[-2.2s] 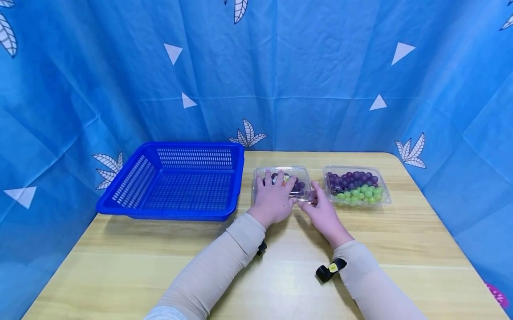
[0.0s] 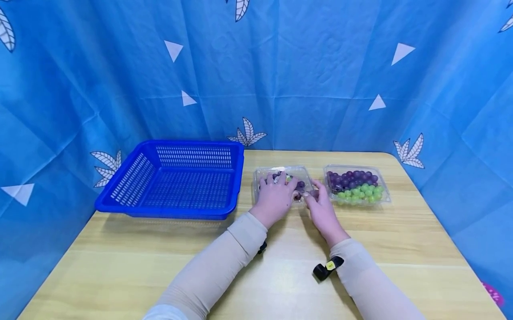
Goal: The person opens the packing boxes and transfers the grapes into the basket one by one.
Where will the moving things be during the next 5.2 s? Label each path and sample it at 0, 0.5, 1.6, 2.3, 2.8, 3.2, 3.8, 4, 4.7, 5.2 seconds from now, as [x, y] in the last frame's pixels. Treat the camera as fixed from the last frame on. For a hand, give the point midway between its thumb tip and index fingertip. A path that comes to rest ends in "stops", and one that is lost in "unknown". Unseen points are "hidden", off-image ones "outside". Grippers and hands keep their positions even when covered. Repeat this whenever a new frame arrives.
left hand: [295, 185] [294, 188] [289, 187] [283, 186] [281, 187] [280, 187] [276, 184] stops

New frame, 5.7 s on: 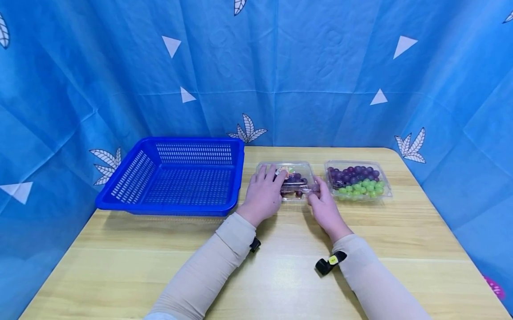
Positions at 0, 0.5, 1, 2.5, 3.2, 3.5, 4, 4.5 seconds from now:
left hand: [280, 181] [280, 174] [280, 167] [287, 178] stops

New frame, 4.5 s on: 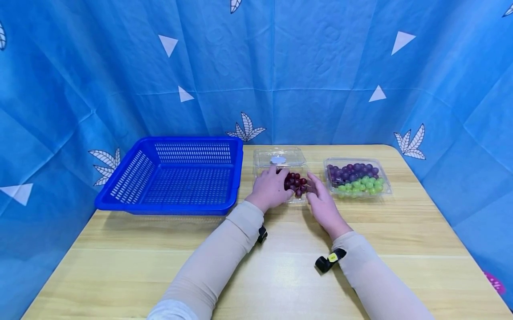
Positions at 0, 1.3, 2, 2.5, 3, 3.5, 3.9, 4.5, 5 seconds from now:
clear plastic clamshell box with sticker: [281, 174] [282, 173] [281, 175] [282, 177] [287, 183] [280, 180] stops
bunch of dark red grapes: [293, 183] [294, 184] [294, 179] [300, 170] [297, 168] [265, 155] [239, 149] [217, 154] [217, 170]
left hand: [288, 180] [286, 182] [286, 174] [296, 165] [293, 159] [263, 142] [236, 135] [211, 140] [214, 153]

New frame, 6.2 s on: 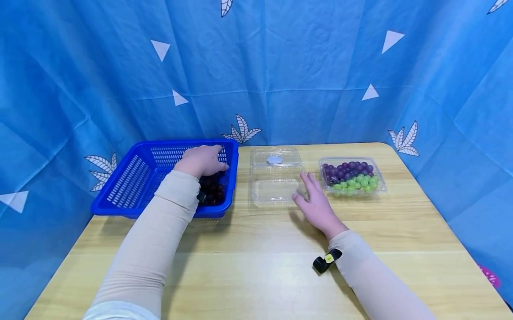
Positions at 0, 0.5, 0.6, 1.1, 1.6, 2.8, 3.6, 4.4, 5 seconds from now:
left hand: [220, 157] [254, 155] [262, 156] [302, 162] [342, 176] [357, 181] stops
right hand: [295, 183] [310, 168] [322, 162] [376, 162] [373, 176] stops

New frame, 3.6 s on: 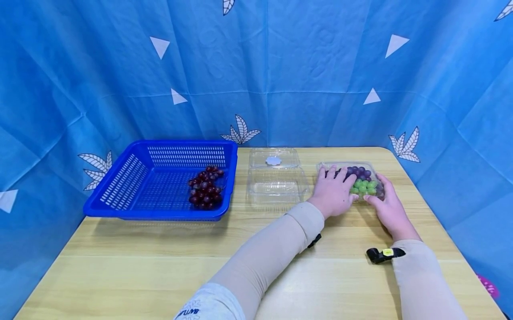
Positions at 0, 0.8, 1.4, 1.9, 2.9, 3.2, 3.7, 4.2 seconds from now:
left hand: [357, 185] [356, 185] [354, 186] [351, 183] [352, 187] [348, 170] [335, 148] [350, 164]

